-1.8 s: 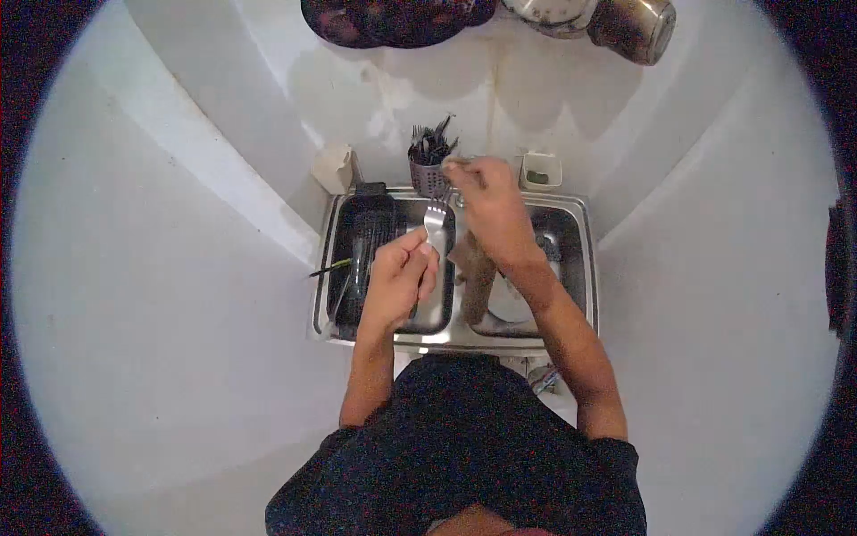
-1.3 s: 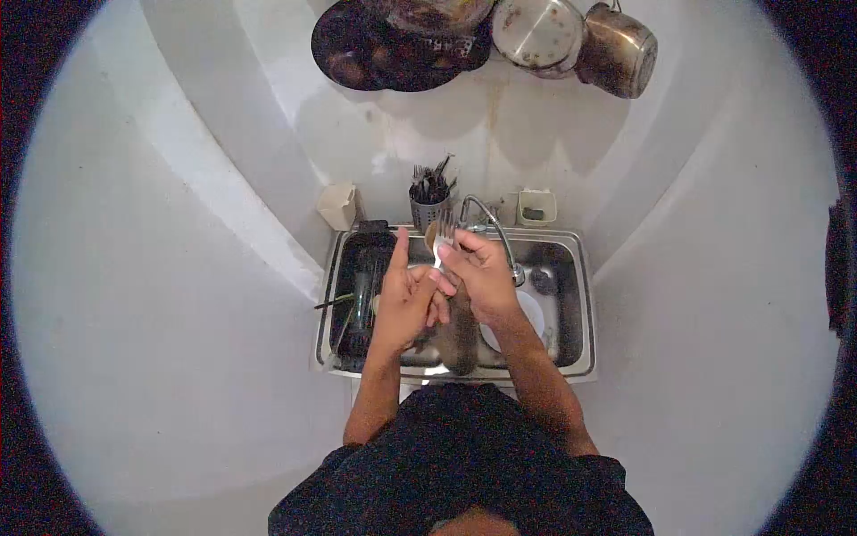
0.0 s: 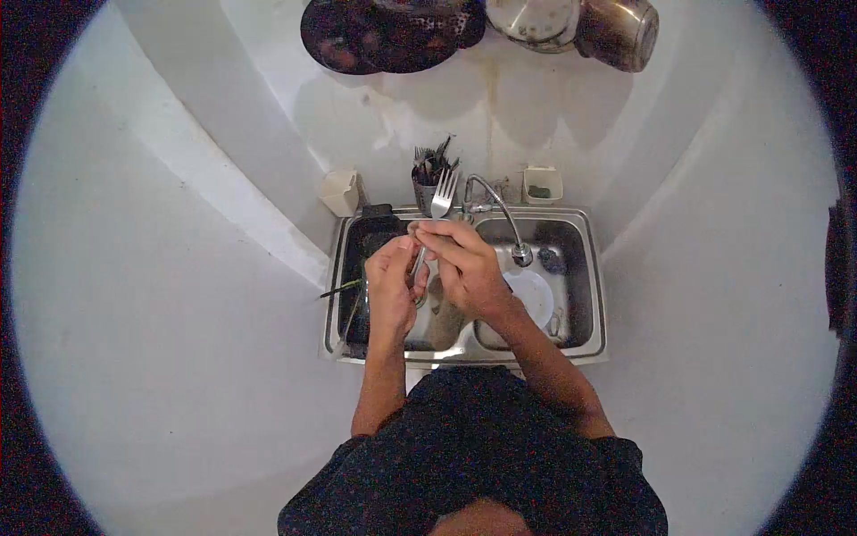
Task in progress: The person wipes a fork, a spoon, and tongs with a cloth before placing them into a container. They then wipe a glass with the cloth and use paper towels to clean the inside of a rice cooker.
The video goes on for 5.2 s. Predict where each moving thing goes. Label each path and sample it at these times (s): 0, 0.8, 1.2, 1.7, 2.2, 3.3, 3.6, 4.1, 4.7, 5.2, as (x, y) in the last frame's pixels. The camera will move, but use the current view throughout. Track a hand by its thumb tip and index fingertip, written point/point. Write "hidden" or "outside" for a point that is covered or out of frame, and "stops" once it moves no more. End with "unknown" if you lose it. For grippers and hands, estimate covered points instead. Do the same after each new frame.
brown cloth: (443, 315) (419, 253) (448, 312) (417, 260) (435, 330) hidden hidden (437, 239) (473, 307) (478, 302)
large metal fork: (431, 225) (413, 213) (399, 208) (380, 217) (386, 225) (414, 237) (434, 245) (429, 251) (435, 261) (447, 245)
left hand: (405, 238)/(425, 242) (385, 218)/(411, 217) (395, 213)/(402, 212) (371, 220)/(387, 213) (377, 228)/(404, 209) (405, 243)/(435, 230) (417, 251)/(443, 261) (432, 264)/(442, 289) (437, 262)/(450, 287) (445, 254)/(459, 274)
right hand: (444, 251)/(423, 234) (426, 287)/(410, 264) (452, 252)/(436, 234) (437, 288)/(411, 264) (424, 294)/(396, 267) (441, 293)/(417, 261) (455, 277)/(443, 243) (444, 284)/(431, 248) (459, 230)/(438, 209) (463, 230)/(444, 228)

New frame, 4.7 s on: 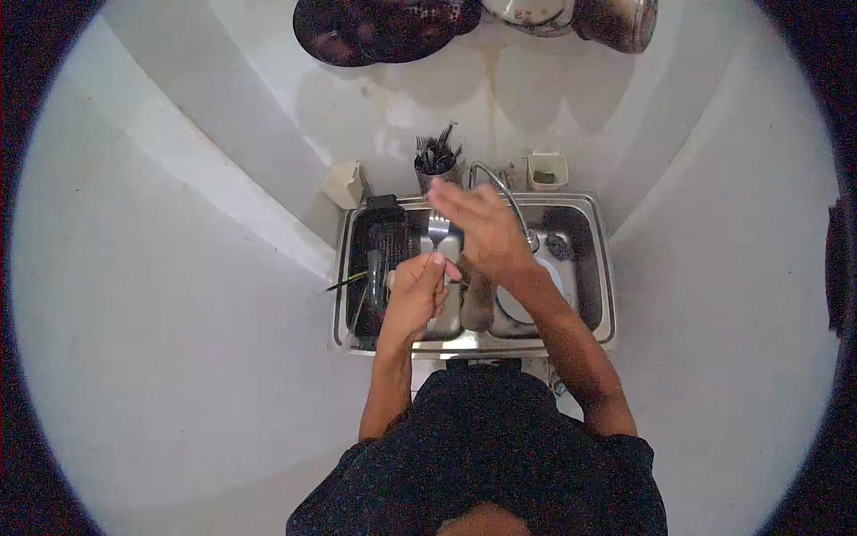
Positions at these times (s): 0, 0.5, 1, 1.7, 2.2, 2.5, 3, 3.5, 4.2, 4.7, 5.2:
brown cloth: (477, 297) (481, 293) (482, 309) (479, 319) (424, 229) (438, 271) (456, 353) (460, 338) (545, 380) (582, 374) (581, 329)
large metal fork: (437, 252) (448, 235) (442, 238) (399, 200) (401, 207) (359, 217) (368, 220) (334, 222) (414, 156) (419, 154) (389, 158)
left hand: (439, 253)/(452, 278) (446, 244)/(461, 265) (432, 217)/(444, 209) (397, 188)/(408, 181) (397, 206)/(416, 192) (341, 205)/(357, 186) (353, 210)/(393, 199) (321, 206)/(341, 193) (413, 158)/(411, 160) (424, 159)/(421, 159) (392, 157)/(391, 158)
right hand: (460, 220)/(438, 199) (464, 220)/(445, 218) (438, 231)/(429, 230) (445, 271)/(445, 279) (437, 265)/(415, 231) (441, 283)/(423, 270) (414, 277)/(391, 247) (480, 319)/(452, 309) (611, 396)/(604, 395) (625, 369)/(630, 367) (633, 327)/(635, 326)

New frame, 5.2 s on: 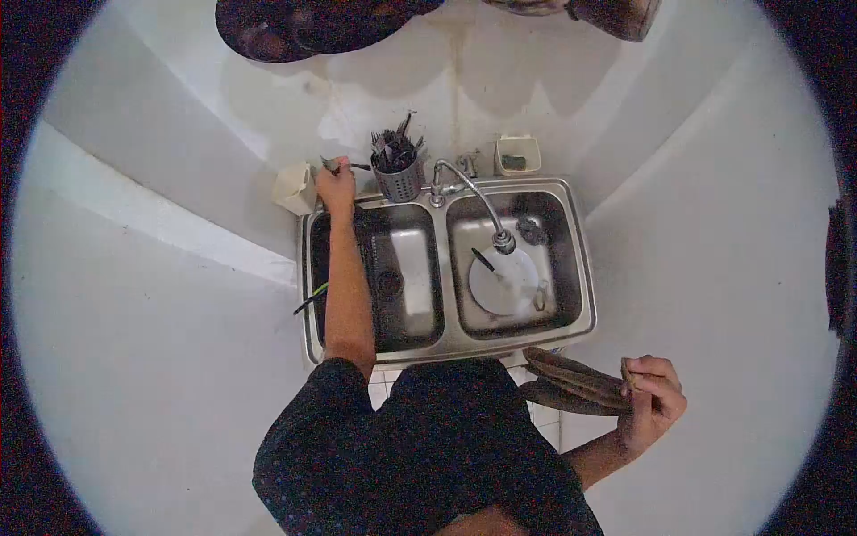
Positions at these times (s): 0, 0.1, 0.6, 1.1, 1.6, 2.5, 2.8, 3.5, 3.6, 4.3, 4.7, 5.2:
brown cloth: (578, 383) (581, 378) (576, 362) (565, 339) (569, 339) (555, 361) (532, 378) (485, 333) (473, 353) (503, 418) (502, 415) (421, 361)
large metal fork: (343, 165) (350, 161) (351, 143) (341, 143) (357, 145) (380, 157) hidden hidden hidden hidden hidden hidden
small metal fork: hidden hidden hidden hidden hidden hidden hidden hidden hidden hidden (324, 264) (394, 307)
left hand: (347, 163)/(345, 163) (352, 161)/(350, 162) (365, 139)/(352, 134) (351, 137)/(349, 135) (364, 142)/(360, 144) (381, 181)/(371, 167) (420, 210)/(402, 184) (498, 365)/(509, 338) (443, 396)/(463, 360) (369, 289)/(370, 285) (329, 258)/(325, 259) (393, 290)/(388, 292)
right hand: (632, 383)/(634, 380) (635, 380)/(637, 378) (629, 356)/(629, 354) (620, 333)/(619, 332) (622, 333)/(623, 329) (610, 353)/(612, 350) (612, 367)/(616, 347) (486, 307)/(484, 301) (508, 304)/(502, 301) (586, 380)/(577, 369) (558, 356)/(552, 342) (421, 339)/(406, 304)

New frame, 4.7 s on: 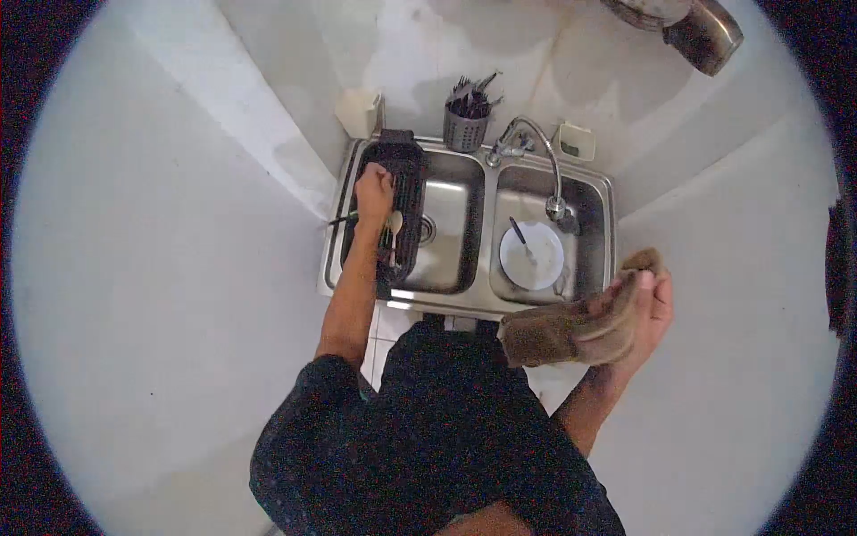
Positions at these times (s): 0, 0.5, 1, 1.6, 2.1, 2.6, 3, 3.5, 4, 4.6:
brown cloth: (578, 330) (502, 265) (523, 281) (551, 281) (579, 248) (561, 196) (596, 193) (576, 243) (587, 216) (557, 257)
small metal fork: (380, 180) (492, 204) (513, 195) (554, 193) (528, 173) (546, 195) (549, 193) (553, 225) (555, 232) (543, 208)
left hand: (387, 174)/(383, 174) (497, 185)/(490, 188) (495, 132)/(489, 142) (562, 188)/(558, 186) (530, 175)/(537, 192) (546, 195)/(544, 220) (552, 207)/(550, 224) (562, 218)/(564, 238) (558, 232)/(551, 248) (571, 195)/(572, 182)
right hand: (644, 270)/(636, 261) (509, 241)/(506, 202) (530, 263)/(527, 240) (557, 233)/(549, 236) (591, 212)/(587, 201) (558, 201)/(558, 174) (614, 172)/(621, 151) (597, 195)/(579, 188) (612, 181)/(597, 173) (564, 202)/(551, 191)

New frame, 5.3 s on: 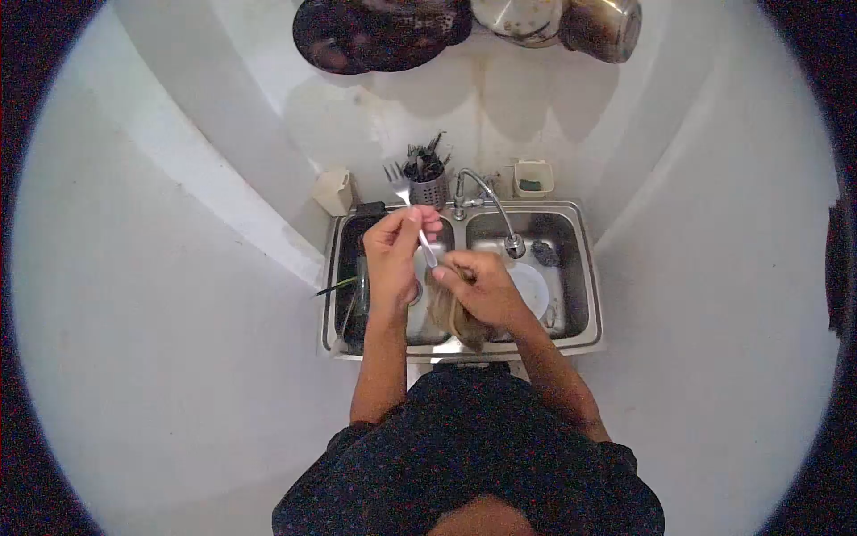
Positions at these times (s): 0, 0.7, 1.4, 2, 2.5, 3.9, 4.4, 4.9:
brown cloth: (455, 308) (427, 277) (506, 314) (540, 306) (527, 280) (485, 331) (457, 336) (495, 361)
small metal fork: (415, 218) (397, 230) (389, 202) (414, 164) (414, 164) hidden hidden hidden
left hand: (414, 210)/(428, 209) (388, 226)/(413, 221) (397, 199)/(395, 198) (422, 172)/(418, 169) (418, 176)/(413, 171) (357, 315)/(353, 313) (372, 243)/(369, 242) (382, 251)/(380, 244)
right hand: (439, 276)/(439, 274) (440, 279)/(426, 253) (507, 287)/(495, 273) (551, 277)/(549, 267) (539, 253)/(535, 243) (507, 296)/(508, 287) (480, 308)/(483, 300) (524, 334)/(527, 333)

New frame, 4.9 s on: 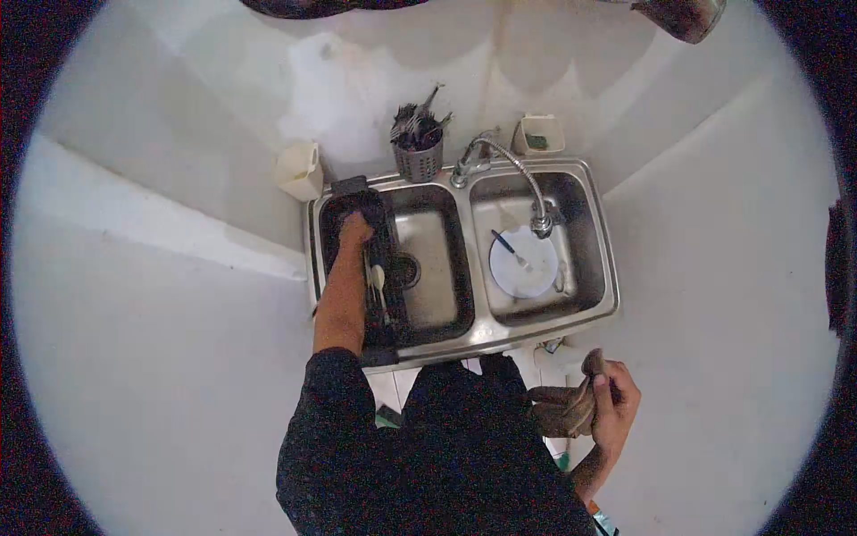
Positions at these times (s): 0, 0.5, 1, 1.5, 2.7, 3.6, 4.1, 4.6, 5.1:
brown cloth: (568, 403) (569, 374) (553, 359) (541, 358) (551, 358) (554, 370) (554, 378) (554, 380) (487, 340)
slim metal fork: hidden hidden hidden hidden hidden hidden hidden (345, 222) (435, 250)
clear drinking glass: hidden hidden (357, 276) (358, 287) (360, 300) stops
left hand: (365, 229)/(359, 219) (360, 232)/(355, 223) (359, 233)/(358, 225) (368, 252)/(358, 245) (361, 257)/(352, 254) (370, 258)/(360, 251) (371, 243)/(358, 239) (329, 201)/(334, 204) (444, 225)/(453, 220)
right hand: (599, 375)/(595, 366) (602, 347)/(597, 341) (586, 331)/(581, 326) (574, 326)/(570, 317) (581, 330)/(577, 322) (585, 342)/(581, 331) (584, 349)/(583, 341) (573, 345)/(568, 329) (478, 290)/(475, 273)

